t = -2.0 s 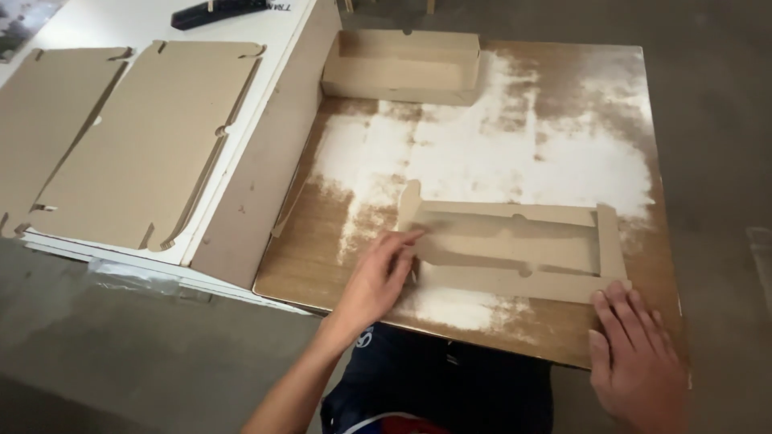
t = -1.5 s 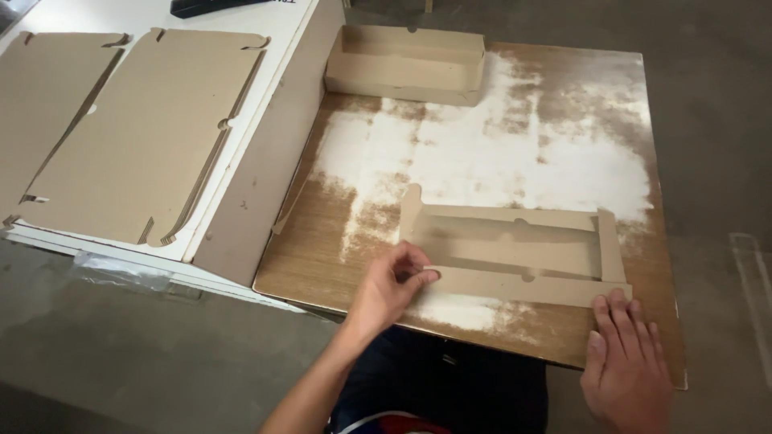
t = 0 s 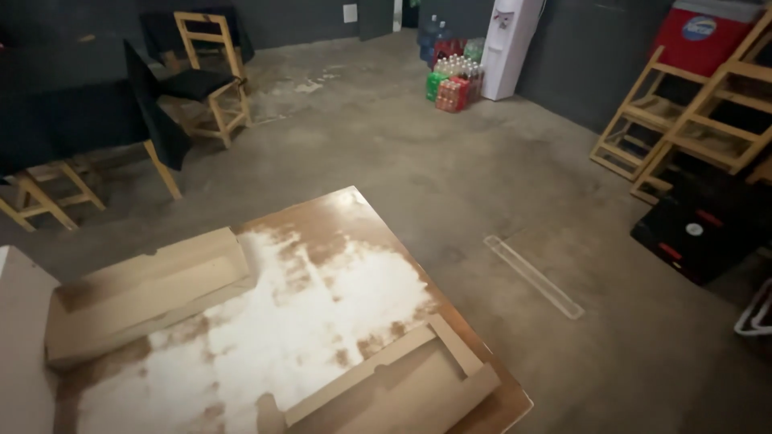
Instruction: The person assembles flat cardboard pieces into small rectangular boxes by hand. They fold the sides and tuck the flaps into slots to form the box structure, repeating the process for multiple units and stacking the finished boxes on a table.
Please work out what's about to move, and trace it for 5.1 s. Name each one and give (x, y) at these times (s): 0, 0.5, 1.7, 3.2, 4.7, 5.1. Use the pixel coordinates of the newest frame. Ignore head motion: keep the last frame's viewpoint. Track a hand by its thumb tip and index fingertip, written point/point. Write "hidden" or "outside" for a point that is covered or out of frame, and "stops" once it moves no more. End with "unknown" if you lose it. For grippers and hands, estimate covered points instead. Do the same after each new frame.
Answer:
brown cardboard box: (372, 399) (350, 413) (315, 422) outside outside outside

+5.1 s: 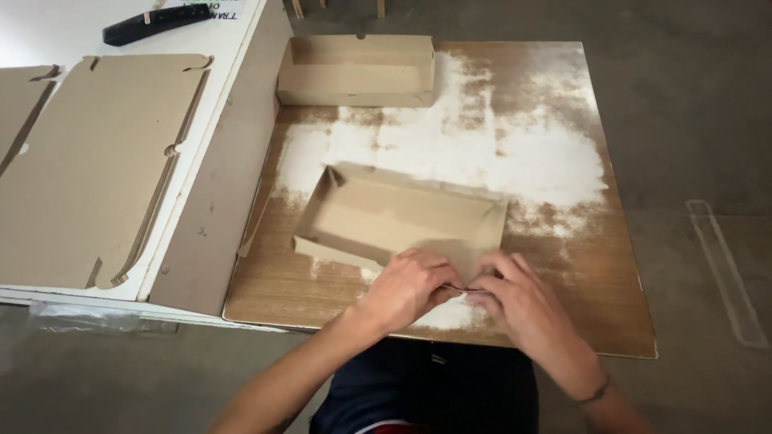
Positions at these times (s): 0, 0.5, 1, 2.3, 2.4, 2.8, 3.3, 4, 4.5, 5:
brown cardboard box: (401, 224) (458, 211) (438, 199) (428, 217) (428, 226) (491, 220) (490, 212) (437, 179) (381, 44) (370, 57)
left hand: (455, 295)/(454, 286) (432, 305)/(438, 289) (448, 289)/(449, 281) (469, 291)/(471, 282) (438, 284)/(439, 273) (444, 315)/(447, 302) (458, 288)/(459, 285) (358, 224)/(352, 212) (297, 87)/(295, 57) (301, 87)/(301, 75)
right hand: (471, 301)/(480, 283) (483, 287)/(488, 267) (469, 294)/(469, 266) (495, 300)/(496, 273) (526, 293)/(523, 268) (478, 312)/(492, 294) (486, 317)/(495, 302) (533, 242)/(538, 230) (436, 70)/(453, 52) (423, 85)/(444, 50)

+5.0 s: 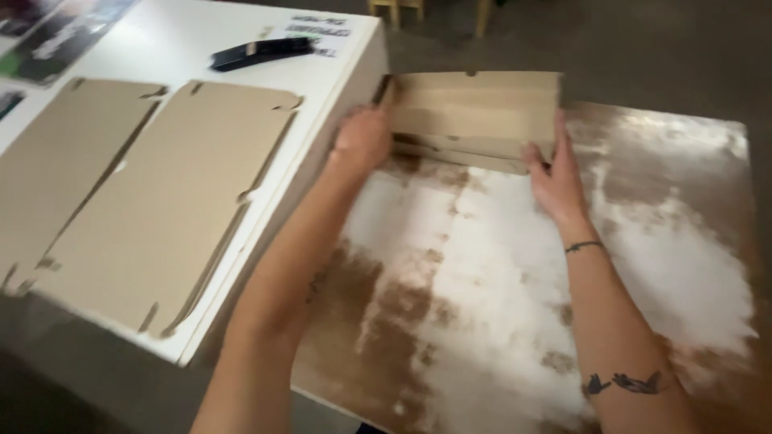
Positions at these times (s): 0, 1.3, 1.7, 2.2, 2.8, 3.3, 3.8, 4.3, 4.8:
brown cardboard box: (473, 115) (533, 148) stops
brown cardboard box: (175, 199) (470, 267) (578, 323) (587, 328) (598, 331) (613, 312) (562, 313) (569, 296) (559, 297)
left hand: (384, 130)/(385, 117) (515, 370)/(531, 350) (574, 425)/(555, 404) outside (504, 387)/(493, 348) (507, 376)/(512, 339) outside/(554, 422) (512, 426)/(501, 389) (498, 398)/(499, 349)
right hand: (526, 145)/(558, 109) (650, 425)/(657, 364) outside/(661, 426) outside outside outside/(499, 378) outside outside outside

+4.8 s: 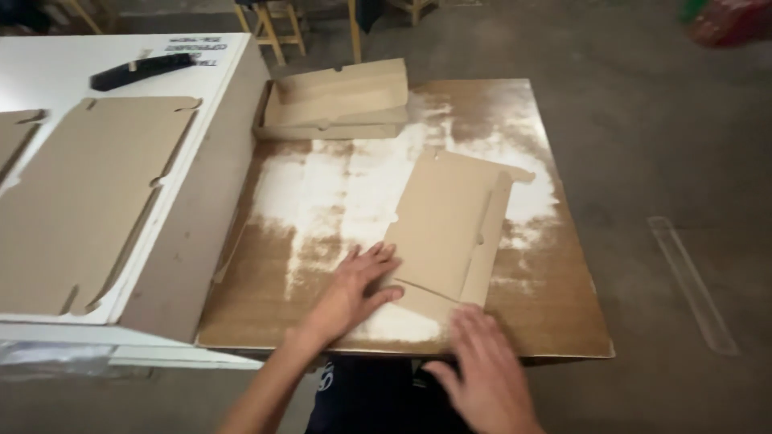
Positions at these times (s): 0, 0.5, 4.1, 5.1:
brown cardboard box: (449, 235) (411, 284) (422, 248) (446, 263)
left hand: (397, 293)/(394, 259) (427, 320)/(431, 301) (440, 308)/(451, 298) unknown
right hand: (425, 360)/(446, 315) (503, 372)/(499, 350) (482, 338)/(484, 338) (556, 286)/(564, 287)

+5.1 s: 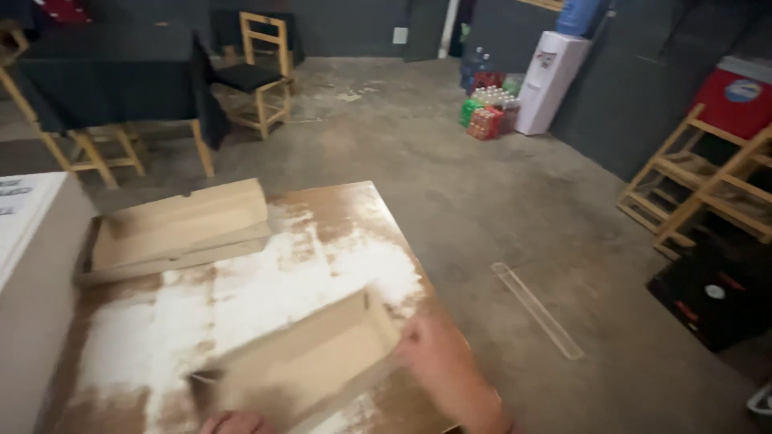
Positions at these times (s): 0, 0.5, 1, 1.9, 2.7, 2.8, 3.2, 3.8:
brown cardboard box: (302, 368) (306, 340) (298, 342) (273, 363) (317, 343) (317, 342) (325, 338) (238, 304)
right hand: (402, 346)/(408, 344) (363, 432)/(365, 428) (340, 428)/(334, 408) outside/(379, 425) unknown

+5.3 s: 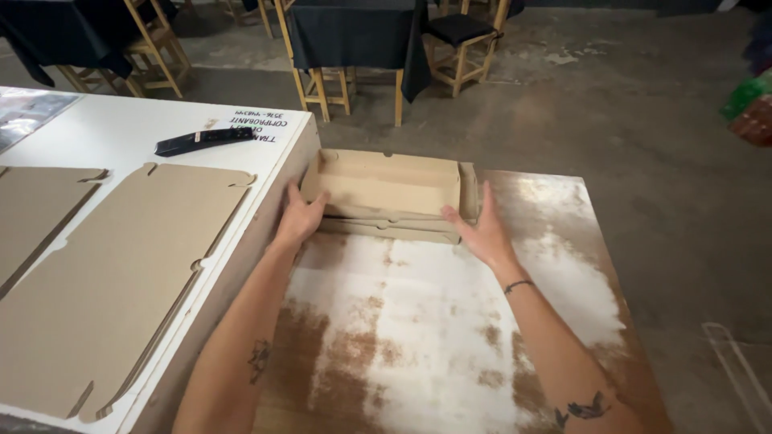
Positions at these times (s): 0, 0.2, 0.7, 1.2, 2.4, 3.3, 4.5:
brown cardboard box: (388, 222) (389, 219) (397, 208) (392, 189) stops
brown cardboard box: (386, 188) (391, 187) (400, 178) (392, 161) stops
flat cardboard box blank: (121, 283) (121, 283) (121, 283) (121, 283) (513, 371) (549, 390) (568, 390)
left hand: (325, 193)/(300, 180) (331, 199)/(315, 195) (324, 177)/(315, 184) (247, 185)/(215, 165) (480, 426)/(492, 409) outside/(526, 430) (499, 425)/(501, 398)
right hand: (442, 214)/(477, 180) (456, 197)/(473, 183) (481, 186)/(485, 181) (540, 277)/(541, 258) (572, 429)/(550, 392) outside/(578, 423) outside

